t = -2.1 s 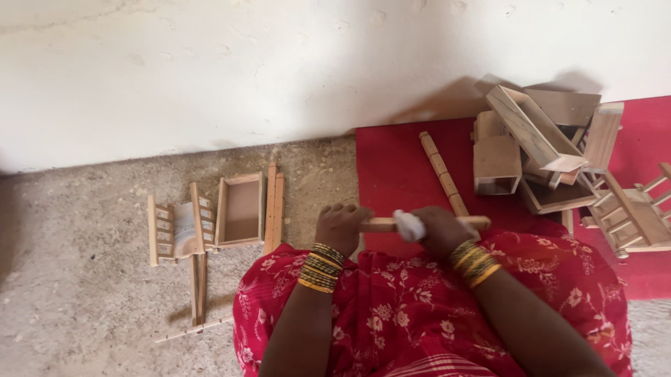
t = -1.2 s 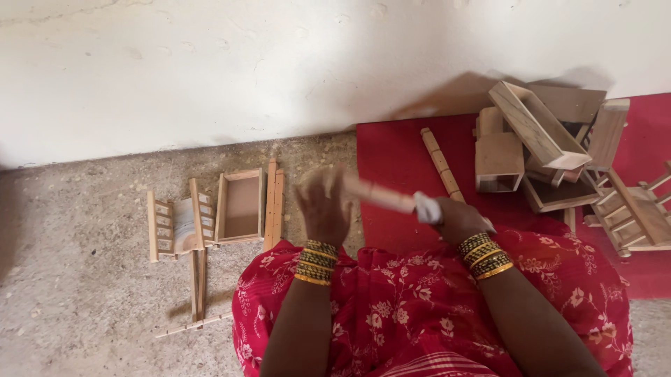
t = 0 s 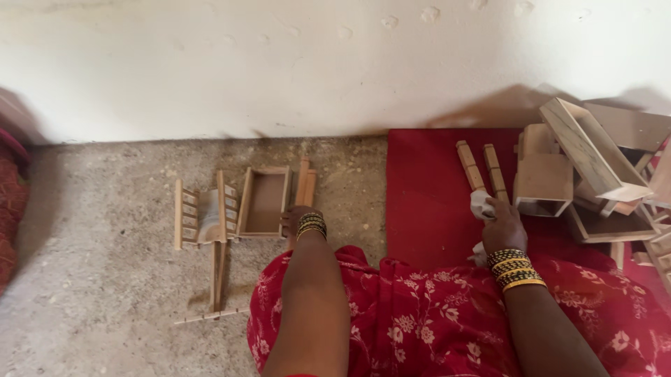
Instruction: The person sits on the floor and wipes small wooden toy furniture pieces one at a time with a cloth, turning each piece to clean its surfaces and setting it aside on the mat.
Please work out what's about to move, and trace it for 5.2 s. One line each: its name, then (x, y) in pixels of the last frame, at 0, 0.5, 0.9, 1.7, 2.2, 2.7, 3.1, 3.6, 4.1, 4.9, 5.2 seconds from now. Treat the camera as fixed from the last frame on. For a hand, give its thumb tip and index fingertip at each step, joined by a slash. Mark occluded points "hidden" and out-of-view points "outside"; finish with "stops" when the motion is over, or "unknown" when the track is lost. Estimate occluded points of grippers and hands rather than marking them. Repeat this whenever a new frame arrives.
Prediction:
white cloth: (480, 204) (474, 206) (471, 206) (471, 207) (417, 217) (428, 213) (399, 213) (377, 214) (416, 209) (396, 216) (439, 212)
grooved wooden stick: (300, 203) (314, 204) (347, 202) (350, 209) (435, 214) (422, 219) (420, 216) (418, 215) (419, 214) (417, 216) (423, 215)
grooved wooden stick: (307, 212) (322, 213) (351, 214) (351, 219) stops
left hand: (314, 212)/(284, 211) (322, 216)/(297, 212) (355, 228)/(332, 211) (358, 231)/(339, 220) (403, 220)/(394, 218) (381, 221)/(372, 214) (374, 199)/(373, 193) (367, 197)/(364, 187) (375, 199)/(371, 185) (378, 205)/(376, 186) (371, 195)/(365, 181)
right hand: (492, 220)/(488, 200) (489, 216)/(480, 197) (486, 214)/(478, 194) (479, 212)/(477, 193) (431, 221)/(417, 204) (433, 221)/(421, 211) (399, 214)/(397, 211) (386, 232)/(377, 191) (403, 217)/(409, 211) (384, 219)/(391, 210) (423, 210)/(428, 212)

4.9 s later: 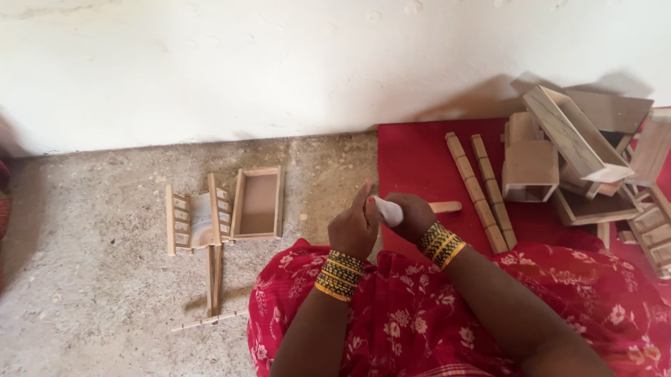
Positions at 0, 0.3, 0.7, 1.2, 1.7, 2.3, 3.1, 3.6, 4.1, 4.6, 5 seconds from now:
white cloth: (388, 210) (431, 204) (464, 194) (469, 185) (405, 215) (397, 218) (421, 199) (446, 202) (427, 203) (403, 219) (406, 220)
grooved wooden stick: (409, 208) (412, 210) (455, 170) (490, 177) (479, 191) stops
grooved wooden stick: (350, 215) (350, 215) (350, 215) (348, 213) (425, 206) (432, 208) (429, 200) (428, 199) (390, 200) (387, 217) (385, 217)
left hand: (370, 201)/(367, 182) (363, 191)/(356, 177) (365, 189)/(332, 171) (351, 216)/(338, 216) (399, 223)/(390, 212) (379, 230)/(370, 223) (371, 201)/(383, 203) (381, 200)/(378, 185) (335, 184)/(341, 182) (339, 187)/(348, 173) (341, 189)/(352, 177)
right hand: (377, 214)/(383, 206) (415, 203)/(419, 205) (453, 189)/(469, 189) (470, 186)/(479, 169) (407, 216)/(405, 194) (397, 221)/(395, 201) (412, 206)/(420, 193) (444, 204)/(449, 196) (421, 210)/(423, 203) (386, 224)/(390, 216) (388, 229)/(391, 220)

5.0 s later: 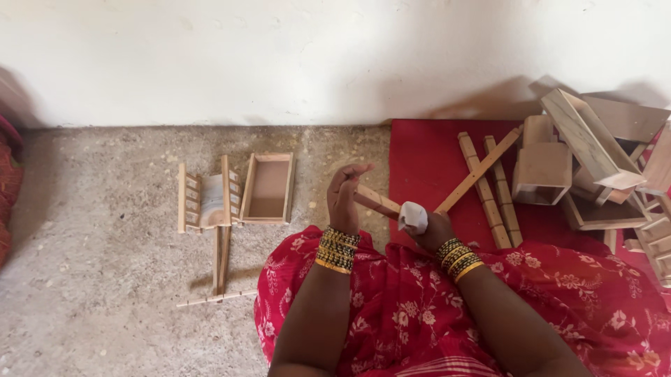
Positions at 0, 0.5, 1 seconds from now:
left hand: (353, 181)/(365, 169) (360, 198)/(372, 179) (364, 208)/(383, 182)

